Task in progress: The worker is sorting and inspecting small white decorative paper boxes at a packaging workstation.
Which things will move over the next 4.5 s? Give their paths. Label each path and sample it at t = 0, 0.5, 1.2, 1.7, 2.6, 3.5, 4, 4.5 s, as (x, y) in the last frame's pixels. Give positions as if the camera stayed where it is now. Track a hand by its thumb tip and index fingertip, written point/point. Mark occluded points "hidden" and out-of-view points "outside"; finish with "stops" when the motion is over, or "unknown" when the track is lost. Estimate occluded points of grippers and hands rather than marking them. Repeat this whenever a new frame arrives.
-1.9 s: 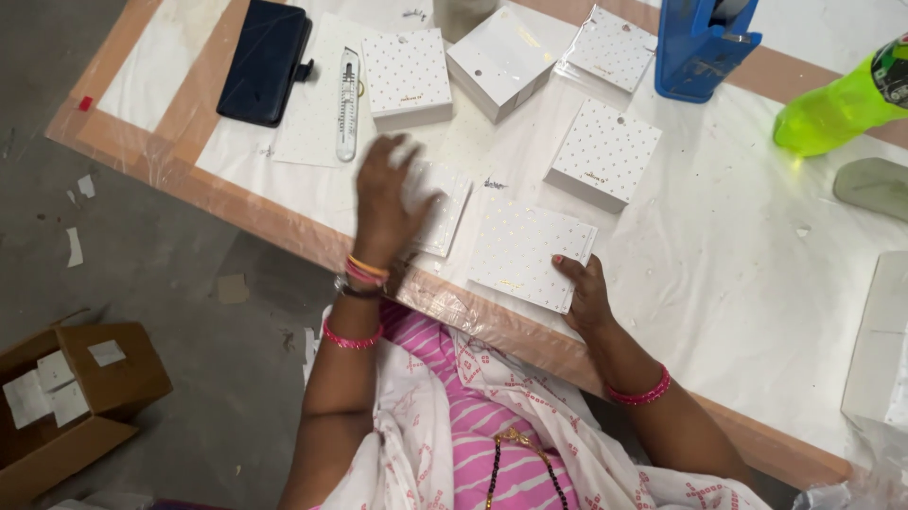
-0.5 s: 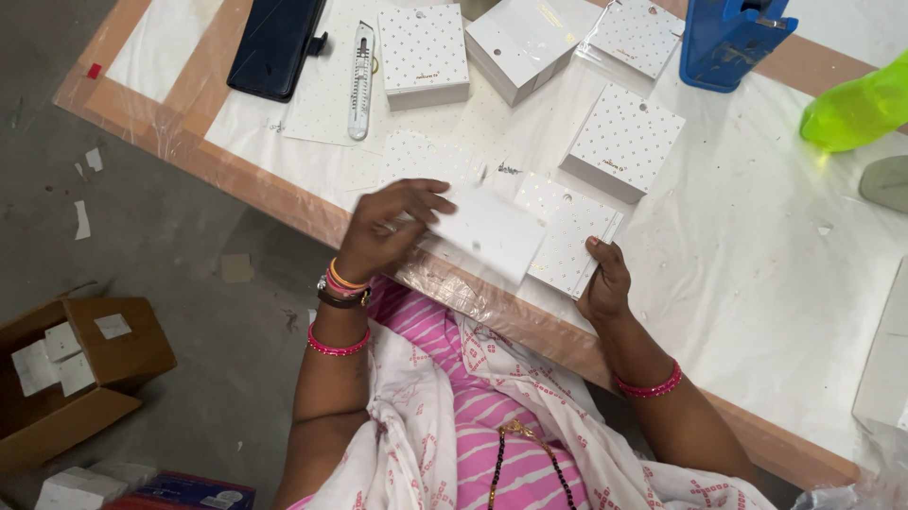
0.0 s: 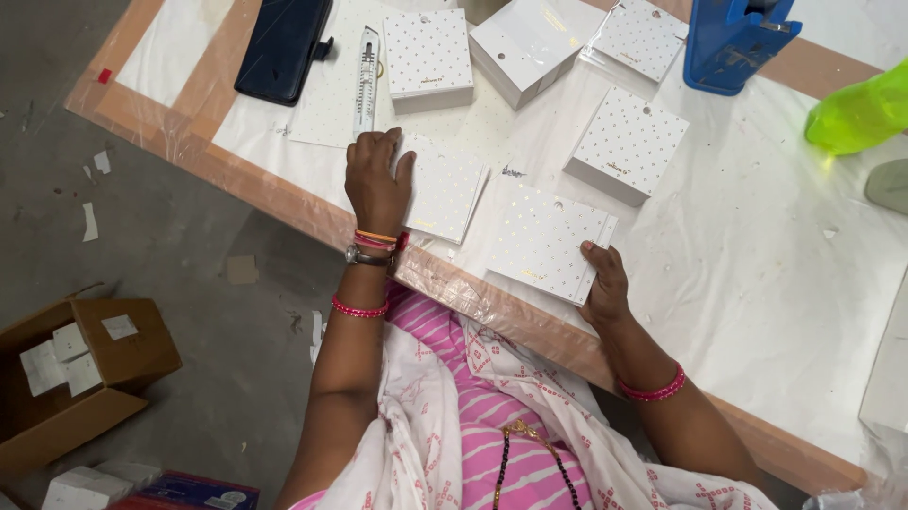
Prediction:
stack of white polka-dot cards: (550, 244) (547, 246) (547, 247) (567, 244) (573, 246) (588, 240) (601, 232) (603, 240)
left hand: (410, 155)/(396, 130) (421, 160)/(407, 134) (503, 281)/(512, 177) (519, 223)/(521, 180) (525, 235)/(523, 188) (540, 232)/(547, 179) (577, 243)/(592, 195) (578, 254)/(599, 211)
right hand: (590, 246)/(568, 235) (585, 246)/(564, 235) (574, 247)/(561, 237) (578, 246)/(568, 231) (568, 249)/(561, 233) (588, 242)/(589, 222) (597, 248)/(595, 214) (584, 257)/(583, 225)

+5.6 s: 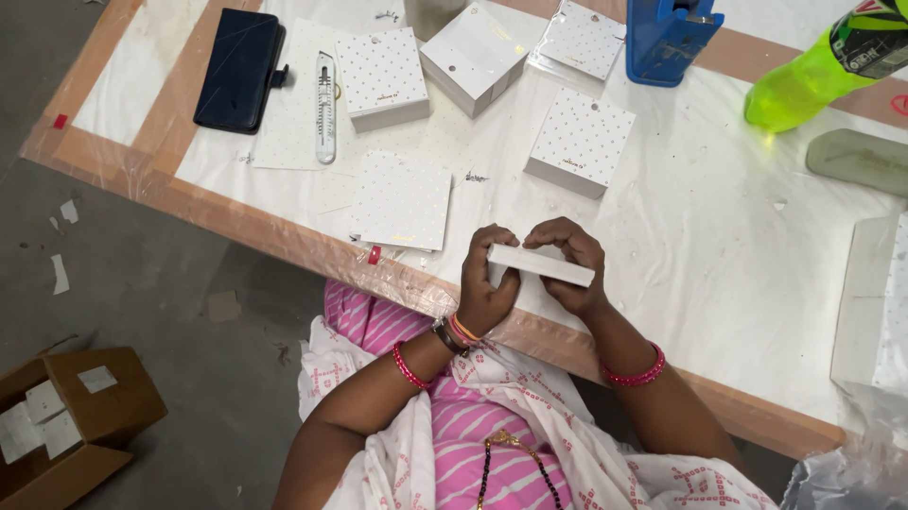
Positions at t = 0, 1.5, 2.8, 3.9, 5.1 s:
stack of white polka-dot cards: (541, 265) (517, 238) (528, 241) stops
left hand: (514, 266)/(508, 232) (501, 247)/(491, 223) (510, 250)/(494, 218) (518, 255)/(482, 206) (514, 250)/(469, 199)
right hand: (547, 271)/(537, 237) (548, 248)/(534, 239) (543, 254)/(525, 235) (556, 247)/(530, 237) (560, 245)/(538, 231)

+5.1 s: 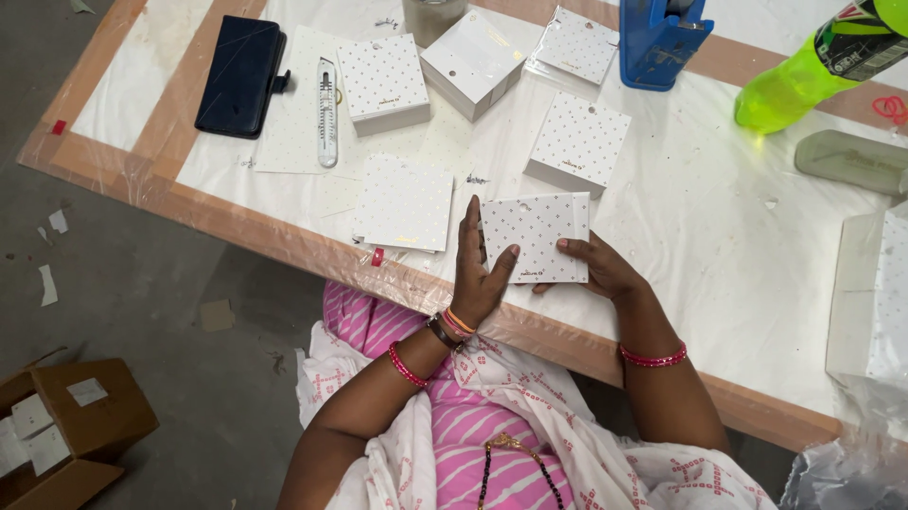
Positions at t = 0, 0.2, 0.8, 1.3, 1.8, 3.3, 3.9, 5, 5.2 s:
stack of white polka-dot cards: (535, 238) (536, 239) (540, 237) (556, 227) (572, 209) (518, 240) stops
white polka-dot card: (531, 238) (532, 240) (534, 239) (539, 240) (543, 241) (415, 203) (407, 195) stops
left hand: (516, 248)/(472, 197) (515, 248)/(470, 198) (513, 249)/(479, 203) (499, 241)/(491, 221) (491, 241)/(487, 228) (372, 174)/(356, 158) (333, 178)/(332, 176) (343, 180)/(339, 177) (344, 181)/(341, 178)
right hand: (561, 243)/(538, 230) (563, 243)/(541, 229) (567, 241)/(548, 227) (579, 233)/(564, 218) (587, 225)/(572, 207) (542, 241)/(525, 231) stops

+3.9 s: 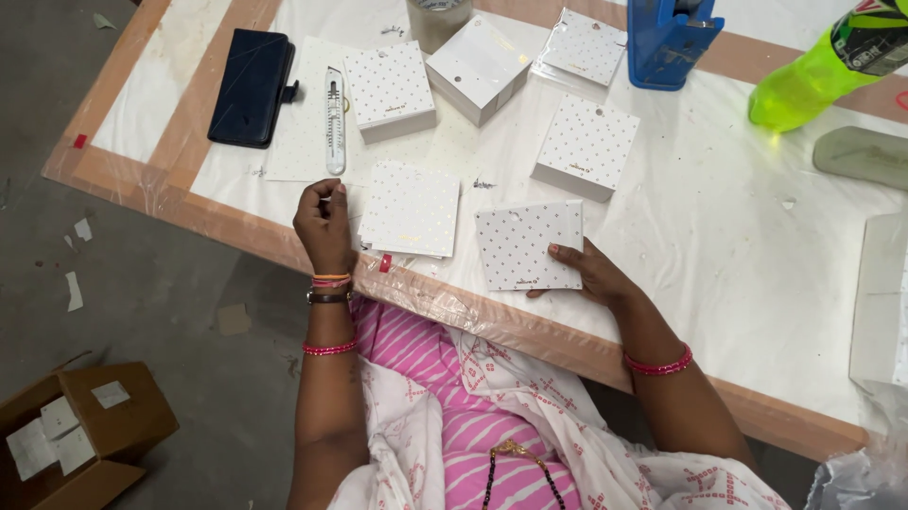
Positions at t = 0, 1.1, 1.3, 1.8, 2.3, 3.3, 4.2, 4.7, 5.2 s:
stack of white polka-dot cards: (529, 246) (529, 246) (529, 246) (530, 248) (529, 246) (530, 247) (540, 236) (552, 220) (538, 231)
white polka-dot card: hidden hidden hidden hidden hidden (534, 247) (526, 235) (502, 266) (420, 205)
left hand: (341, 187)/(340, 185) (351, 189)/(347, 186) (351, 190)/(349, 187) (353, 191)/(350, 188) (341, 190)/(339, 186) (496, 311)/(475, 206) (494, 292)/(476, 198) (440, 270)/(458, 270) (386, 194)/(372, 173)
right hand: (554, 248)/(537, 240) (552, 248)/(539, 234) (553, 249)/(537, 236) (554, 249)/(535, 240) (554, 247)/(536, 239) (564, 241)/(529, 238) (569, 232)/(540, 224) (572, 229)/(550, 219) (566, 231)/(532, 226)

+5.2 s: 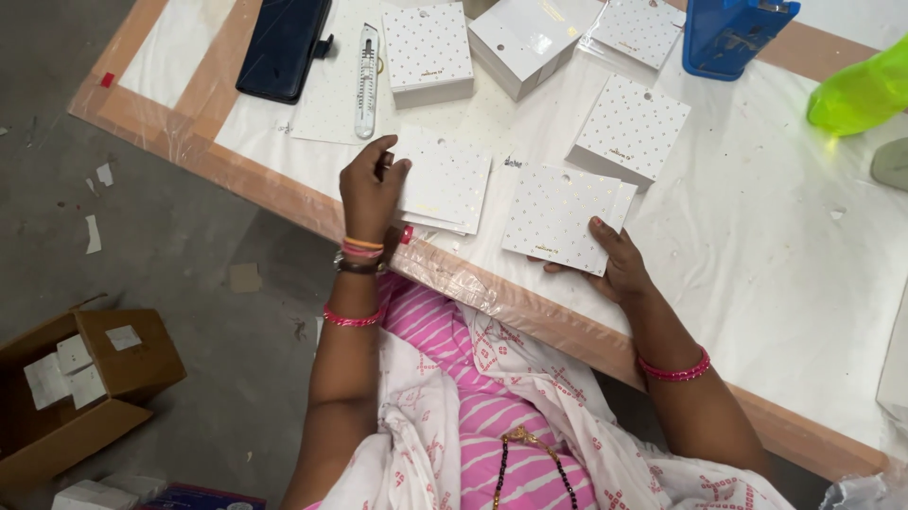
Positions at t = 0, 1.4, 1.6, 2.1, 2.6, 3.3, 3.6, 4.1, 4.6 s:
stack of white polka-dot cards: (565, 217) (564, 217) (561, 219) (578, 203) (607, 193) (591, 197) stops
white polka-dot card: hidden (570, 215) (568, 217) (567, 234) (538, 261) (443, 178) (461, 169) stops
left hand: (408, 165)/(396, 141) (524, 261)/(517, 149) (523, 263)/(516, 154) (505, 214)/(494, 191) (469, 248)/(468, 251) (414, 149)/(390, 117) (491, 202)/(440, 115) (484, 217)/(441, 122) (478, 216)/(440, 129)
right hand: (595, 220)/(559, 211) (595, 220)/(565, 201) (594, 220)/(565, 199) (604, 216)/(570, 201) (631, 209)/(598, 178) (612, 212)/(587, 183) stops

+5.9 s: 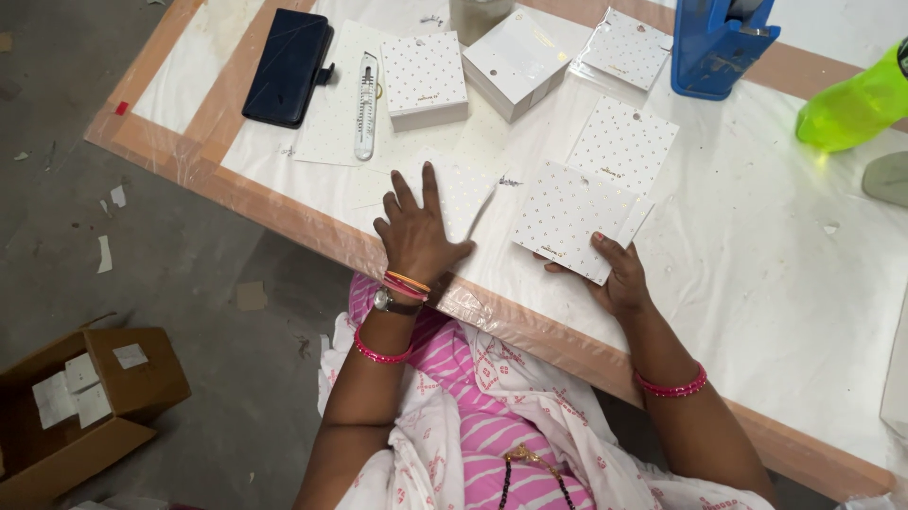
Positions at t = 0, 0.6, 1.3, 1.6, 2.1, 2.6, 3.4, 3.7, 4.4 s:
stack of white polka-dot cards: (577, 220) (574, 222) (574, 226) (574, 225) (573, 225) (572, 226) (574, 224) (557, 229) (550, 231)
left hand: (474, 251)/(422, 162) (459, 249)/(411, 168) (469, 241)/(420, 166) (468, 242)/(420, 169) (467, 239)/(421, 172) (468, 238)/(421, 172) (553, 282)/(545, 231) (729, 452)/(737, 439) (731, 453)/(719, 426)
right hand: (595, 235)/(572, 211) (593, 237)/(569, 213) (593, 237)/(572, 213) (593, 238)/(574, 211) (591, 238)/(573, 211) (589, 239)/(569, 214) (578, 237)/(568, 223) (566, 244)/(557, 226) (560, 244)/(547, 231)

